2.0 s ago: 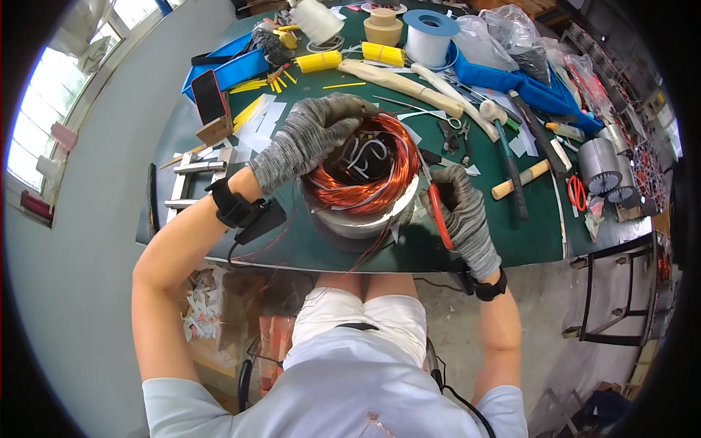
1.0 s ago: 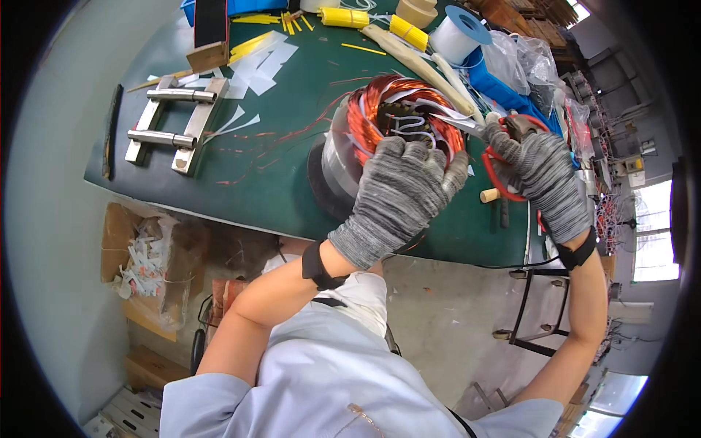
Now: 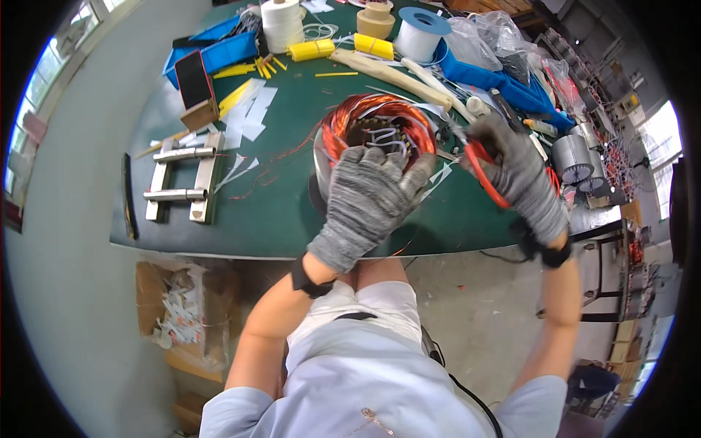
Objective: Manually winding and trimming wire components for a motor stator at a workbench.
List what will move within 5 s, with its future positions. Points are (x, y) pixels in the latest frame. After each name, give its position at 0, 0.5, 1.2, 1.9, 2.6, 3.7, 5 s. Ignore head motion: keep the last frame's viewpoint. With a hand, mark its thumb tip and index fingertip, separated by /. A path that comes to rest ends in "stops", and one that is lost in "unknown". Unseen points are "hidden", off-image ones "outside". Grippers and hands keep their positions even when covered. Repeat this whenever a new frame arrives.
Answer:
motor stator with copper windings: (370, 145) (382, 161) (380, 159) (368, 150) (385, 153) (382, 158) (374, 157)
large red-handled scissors: (475, 159) (425, 198) (439, 167) (460, 164) (480, 125) (475, 175) (475, 175)
dark round turntable: (319, 197) (375, 224) (376, 222) (333, 213) (336, 210) (372, 226) (372, 226)
left hand: (412, 193)/(422, 160) (375, 111)/(382, 98) (388, 114)/(402, 82) (430, 176)/(436, 152) (450, 178)/(448, 156) (352, 123)/(358, 105) (363, 92)/(368, 98)
right hand: (463, 162)/(466, 141) (422, 196)/(433, 181) (449, 171)/(449, 147) (466, 173)/(462, 147) (494, 123)/(461, 104) (425, 204)/(426, 190) (417, 152)/(411, 139)

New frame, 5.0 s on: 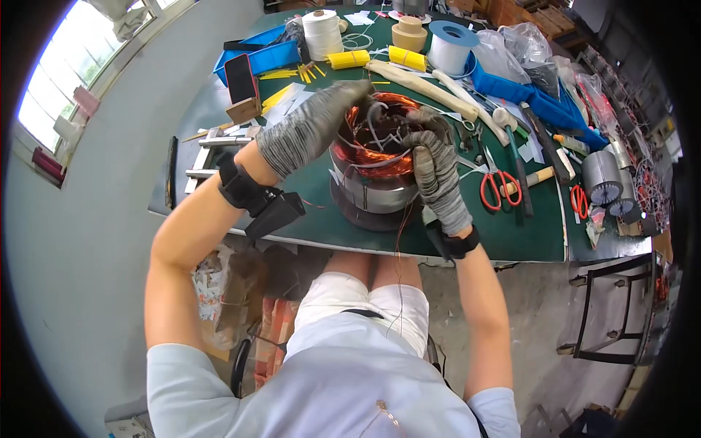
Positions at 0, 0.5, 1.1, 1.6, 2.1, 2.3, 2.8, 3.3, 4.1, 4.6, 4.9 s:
motor stator with copper windings: (378, 151) (377, 151) (391, 151) (387, 156) (385, 158) (388, 158) (395, 152) (386, 154) stops
left hand: (367, 92)/(377, 99) (373, 129)/(392, 132) (386, 155)/(390, 134) (386, 114)/(390, 102) (395, 111)/(392, 101) (381, 100)/(390, 100) (387, 113)/(385, 110) (353, 102)/(356, 123) (379, 93)/(380, 90) (378, 114)/(394, 101) (376, 108)/(390, 96)
right hand: (417, 148)/(412, 136) (395, 168)/(401, 150) (436, 109)/(427, 113) (431, 124)/(422, 108) (436, 121)/(426, 101) (444, 126)/(434, 102) (446, 125)/(431, 100) (387, 118)/(391, 119) (408, 104)/(408, 96) (418, 106)/(412, 103) (421, 99)/(414, 92)

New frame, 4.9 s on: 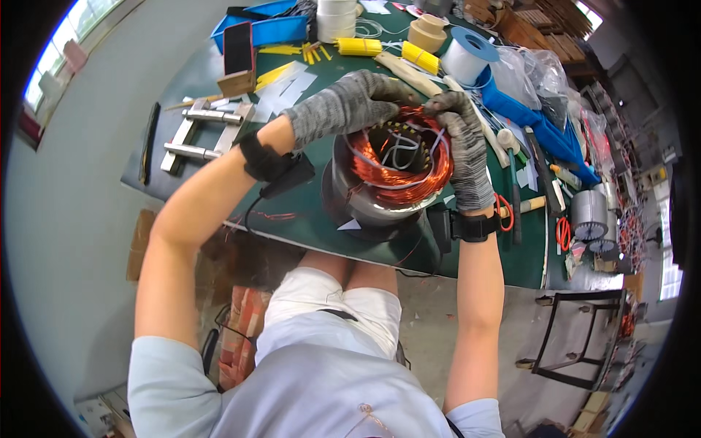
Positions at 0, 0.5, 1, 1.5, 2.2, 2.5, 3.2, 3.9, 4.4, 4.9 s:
left hand: (396, 111)/(413, 102) (387, 146)/(395, 125) (408, 125)/(416, 106) (395, 98)/(410, 94) (416, 94)/(416, 89) (389, 102)/(393, 88) (381, 121)/(406, 95) (415, 101)/(439, 90) (414, 102)/(412, 93) (402, 99)/(416, 90)
right hand: (445, 113)/(440, 104) (454, 127)/(447, 119) (461, 128)/(455, 120) (461, 128)/(453, 120) (470, 138)/(460, 129) (425, 105)/(436, 100) (432, 110)/(434, 96) (453, 118)/(447, 107) (461, 112)/(454, 101) (449, 127)/(451, 116)

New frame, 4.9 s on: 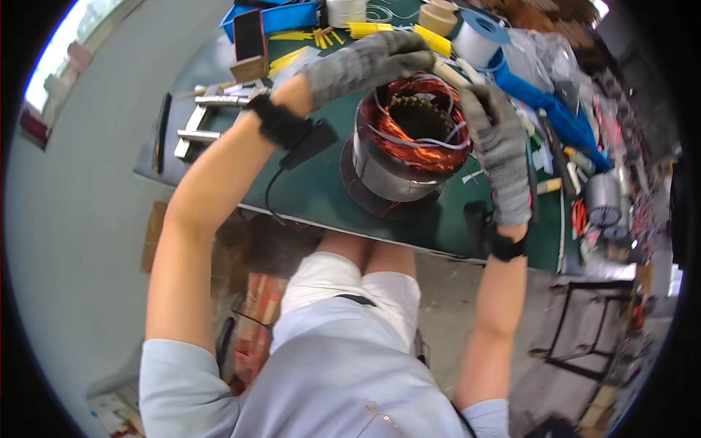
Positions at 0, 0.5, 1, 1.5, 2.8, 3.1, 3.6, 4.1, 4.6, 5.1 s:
motor stator with copper windings: (409, 134) (396, 131) (406, 138) (401, 127) (416, 135) (414, 134) (424, 133) (413, 131) (422, 135) (416, 125)
dark round turntable: (378, 203) (383, 202) (388, 204) (350, 185) (359, 184) (357, 182) (400, 211) (347, 174) (386, 212) (382, 210)
left hand: (417, 75)/(430, 66) (415, 70)/(426, 61) (458, 80)/(488, 57) (454, 169)/(461, 135) (465, 175)/(480, 139) (462, 172)/(477, 137) (423, 189)/(429, 142) (448, 181)/(441, 139) (412, 181)/(417, 136) (439, 176)/(458, 151)
right hand: (466, 102)/(467, 91) (431, 75)/(441, 69) (468, 120)/(469, 113) (467, 108)/(481, 103) (468, 124)/(492, 118) (469, 129)/(490, 130) (437, 92)/(449, 80) (434, 78)/(449, 80) (466, 106)/(473, 112) (515, 96)/(501, 72)

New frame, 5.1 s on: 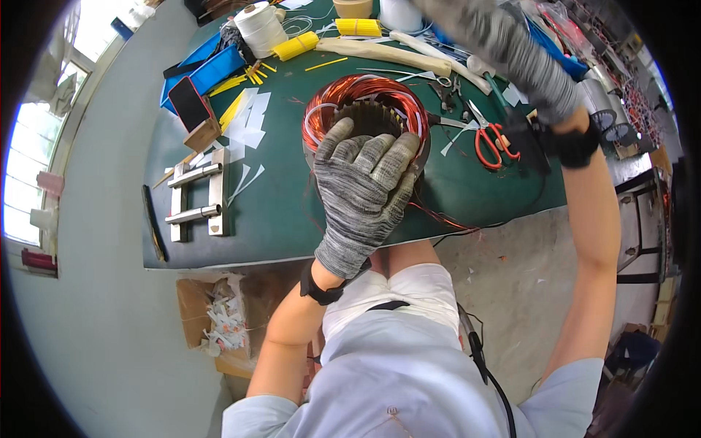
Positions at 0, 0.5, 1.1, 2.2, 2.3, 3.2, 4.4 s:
motor stator with copper windings: (365, 129) (372, 140) (362, 143) stops
dark round turntable: (382, 213) (377, 213) (368, 189) (368, 189) (368, 189) (368, 189) hidden
gray workbench drawer: hidden hidden hidden (503, 202) (505, 208) (424, 238) hidden
left hand: (406, 170)/(413, 139) (363, 193)/(376, 160) (254, 278)/(251, 264) (476, 192)/(473, 180) (480, 199)/(478, 185) (248, 268)/(239, 253) (215, 284)/(214, 274)
right hand: (449, 51)/(425, 34) (427, 192)/(430, 145) (540, 229)/(545, 222) (539, 198)/(537, 203) (536, 209)/(548, 203) (490, 214)/(488, 208) (461, 212)/(465, 211)

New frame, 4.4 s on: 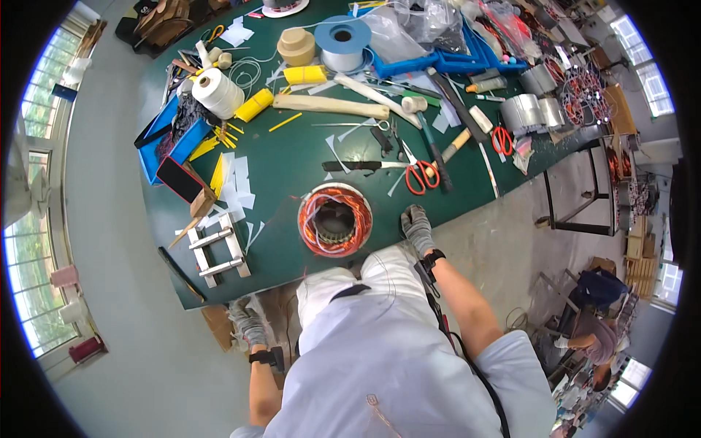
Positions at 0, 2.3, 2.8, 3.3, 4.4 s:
long white binding cord: hidden hidden (336, 36) (199, 202) outside
left hand: (246, 296)/(242, 289) (192, 371)/(185, 362) (62, 270)/(64, 249) (187, 213)/(194, 194) unknown
right hand: (409, 216)/(412, 214) outside outside (196, 145)/(181, 148) unknown

